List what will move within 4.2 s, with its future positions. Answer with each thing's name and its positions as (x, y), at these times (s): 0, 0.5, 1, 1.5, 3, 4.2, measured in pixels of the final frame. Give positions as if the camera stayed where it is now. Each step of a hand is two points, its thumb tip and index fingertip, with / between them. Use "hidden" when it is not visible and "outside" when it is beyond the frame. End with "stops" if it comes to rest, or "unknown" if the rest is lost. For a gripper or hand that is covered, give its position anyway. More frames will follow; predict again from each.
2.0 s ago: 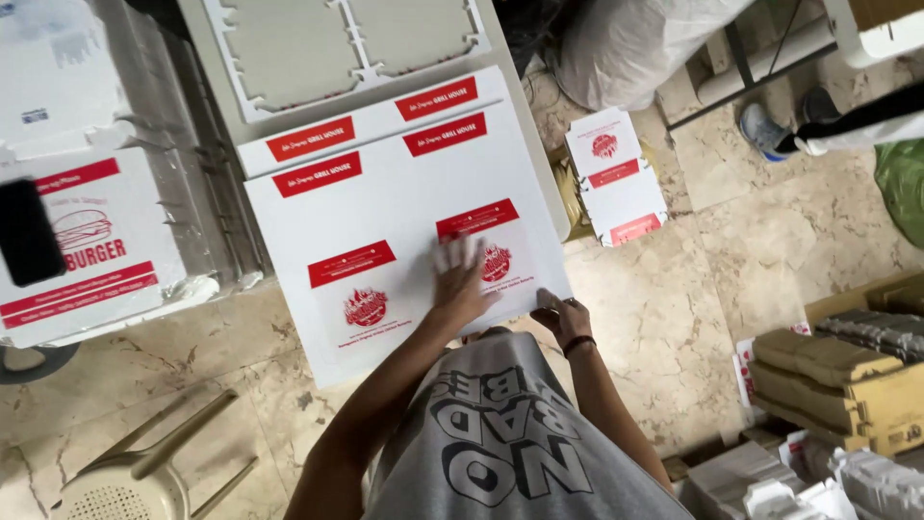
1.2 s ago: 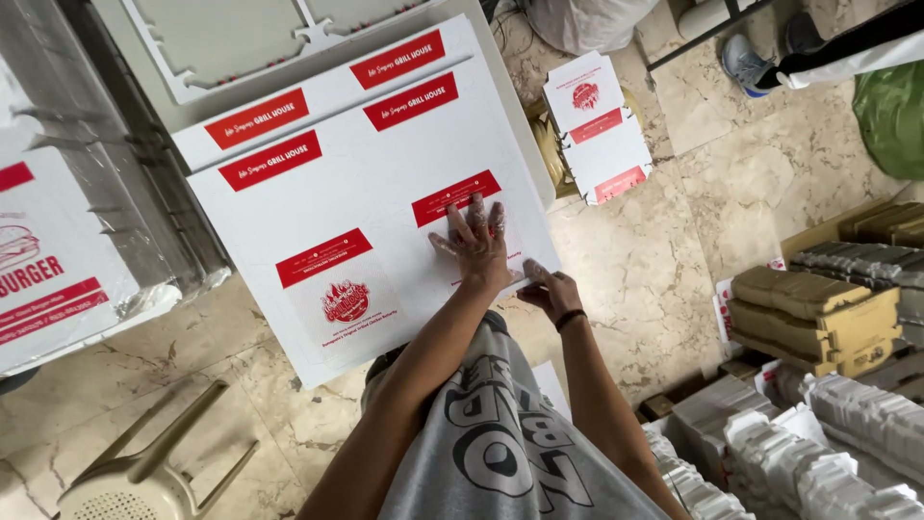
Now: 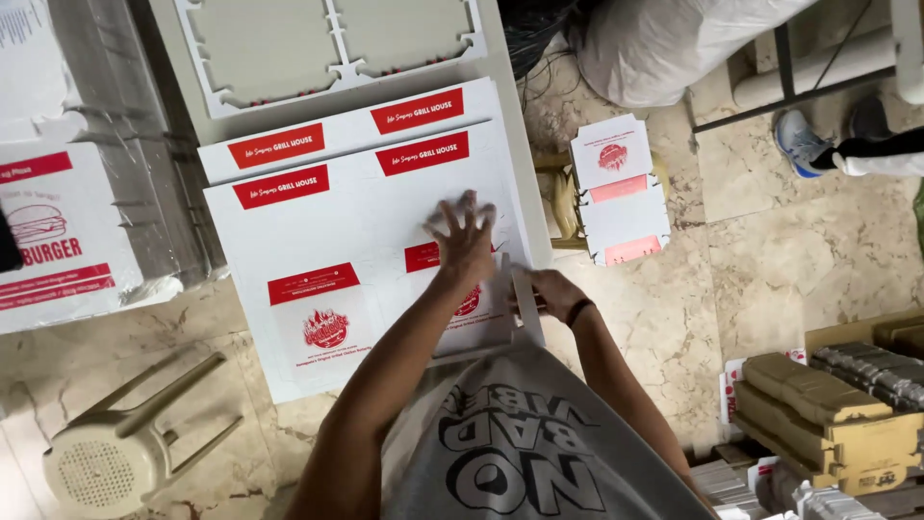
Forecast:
white die-cut cardboard sheets with red print: (368, 257) (373, 258) (369, 252) (371, 259) (389, 247) (402, 239)
left hand: (492, 259)/(484, 201) (487, 245)/(460, 186) (475, 246)/(454, 188) (483, 237)/(456, 193) (358, 355)/(363, 313) (355, 357)/(352, 297)
right hand: (515, 271)/(510, 290) (526, 233)/(511, 266) (525, 226)/(505, 271) (496, 226)/(512, 240) (412, 363)/(394, 367) (375, 373)/(380, 397)

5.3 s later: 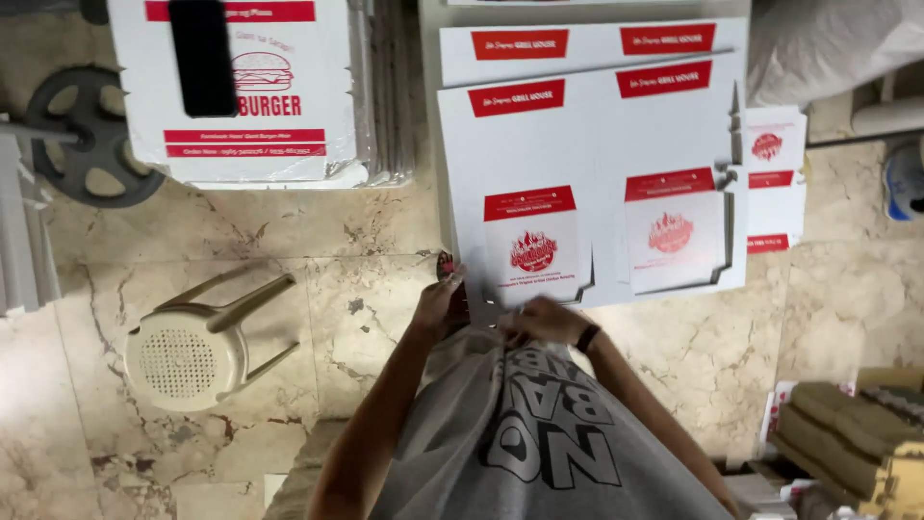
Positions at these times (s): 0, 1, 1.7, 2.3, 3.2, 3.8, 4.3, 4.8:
white die-cut cardboard sheets with red print: (595, 188) (609, 182) (595, 167) (607, 170) (598, 178) (604, 173) (604, 169) (622, 171)
left hand: (466, 263)/(468, 278) (461, 230)/(481, 239) (461, 196)/(488, 223) (494, 160)/(517, 190) (489, 247)/(489, 246) (578, 190)/(540, 141) (562, 196)/(539, 135) (581, 180)/(537, 135)
right hand: (505, 315)/(514, 331) (476, 218)/(504, 238) (484, 217)/(504, 228) (461, 173)/(472, 183) (601, 243)/(625, 271) (594, 218)/(585, 237) (612, 202)/(601, 223) (638, 193)/(615, 221)

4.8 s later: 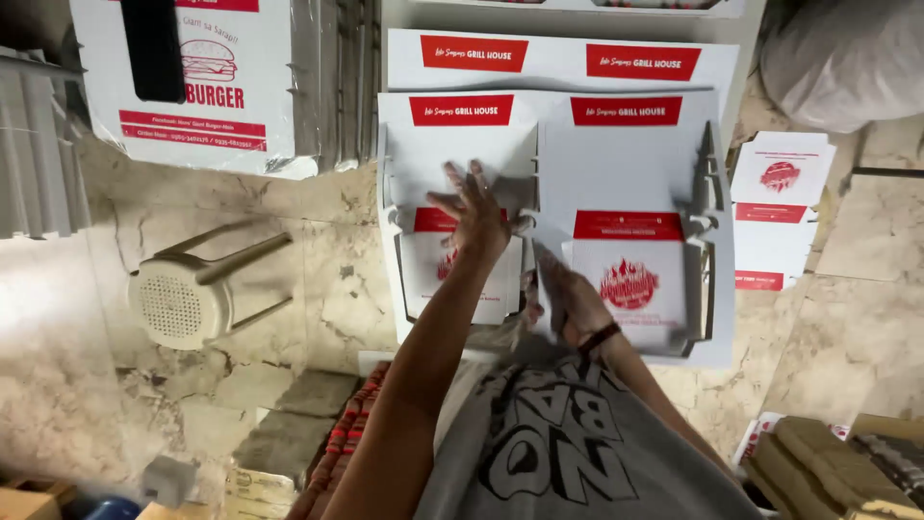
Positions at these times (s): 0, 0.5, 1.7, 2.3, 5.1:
white die-cut cardboard sheets with red print: (546, 220) (525, 225) (533, 224) (531, 217) (552, 281)
left hand: (516, 216)/(473, 166) (484, 235)/(482, 185) (527, 232)/(548, 253) (529, 223)/(546, 252) (609, 192)/(602, 173)
right hand: (543, 252)/(522, 275) (520, 258)/(514, 278) (540, 236)/(562, 257) (540, 231)/(560, 249) unknown

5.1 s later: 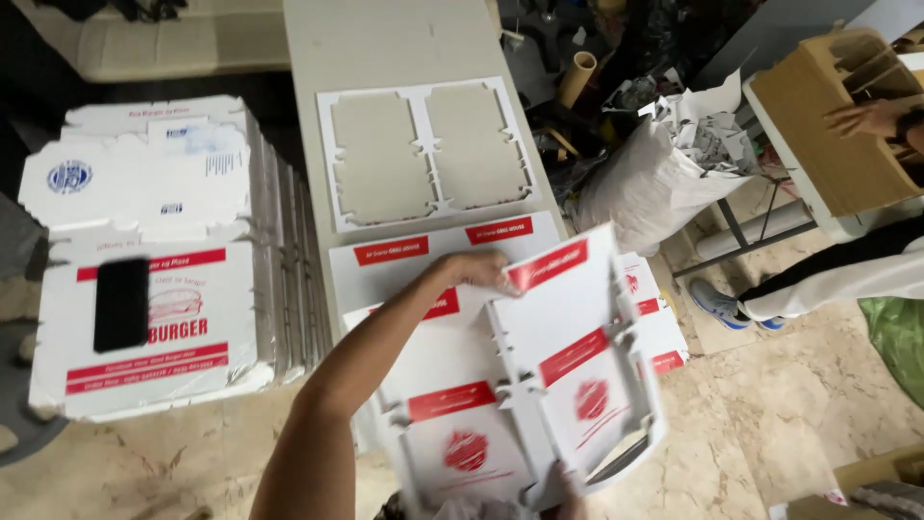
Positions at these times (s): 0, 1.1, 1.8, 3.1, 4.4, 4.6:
white die-cut cardboard sheets with red print: (513, 383) (471, 350) (457, 326) stops
white box blanks with red grill logo: hidden (536, 344) (520, 314) (517, 327) (512, 320) (513, 318)
left hand: (522, 298)/(513, 292) (367, 471)/(354, 471) (374, 448)/(341, 435) (564, 395)/(569, 347) (561, 384)/(562, 340) (563, 383)/(566, 334)

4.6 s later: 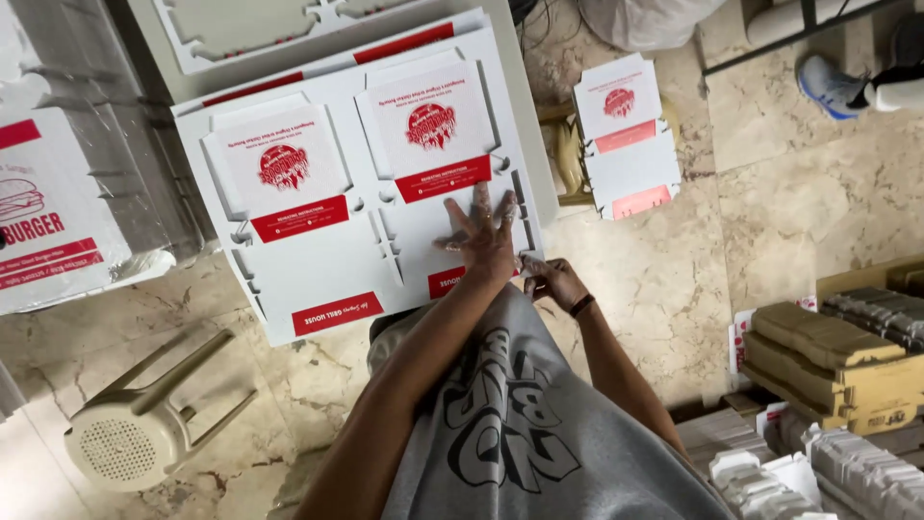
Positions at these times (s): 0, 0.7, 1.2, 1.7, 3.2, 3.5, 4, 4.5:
left hand: (501, 253)/(507, 197) (500, 254)/(507, 203) (448, 292)/(465, 279) (463, 288)/(472, 258) (432, 261)/(471, 263) (425, 272)/(475, 257) (441, 266)/(483, 245) (442, 273)/(460, 247)
right hand: (525, 261)/(525, 285) (526, 266)/(528, 292) (451, 291)/(449, 306) (439, 291)/(444, 308) (420, 296)/(421, 317) (412, 290)/(413, 317) (412, 303)/(396, 324) (490, 283)/(478, 289)

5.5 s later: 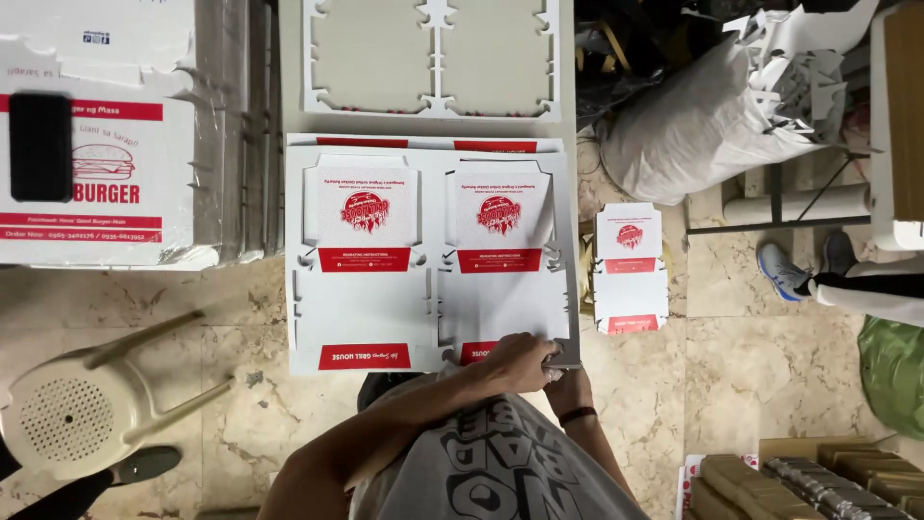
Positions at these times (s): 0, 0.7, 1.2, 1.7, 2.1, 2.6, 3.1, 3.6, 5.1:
white die-cut cardboard sheets with red print: (430, 260) (397, 260) (397, 262) (423, 254) (425, 256) (462, 245) (449, 249) (432, 254) (418, 252)
white box blanks with red grill logo: (500, 263) (507, 271) (519, 289) (718, 412) (694, 325) (634, 275) (632, 266) stops
left hand: (559, 378)/(550, 363) (512, 350)/(516, 323) (511, 374)/(516, 353) (545, 382)/(541, 325) (526, 287)/(513, 258) (533, 291)/(530, 255) (528, 290)/(527, 260) (391, 326)/(357, 317) (417, 327)/(390, 271)
right hand: (559, 352)/(553, 346) (563, 348)/(560, 354) (582, 362)/(575, 363) (768, 512)/(789, 490) (738, 364)/(732, 359) (659, 317)/(658, 328) (672, 306)/(670, 335) (605, 323)/(592, 319) (416, 348)/(430, 361)

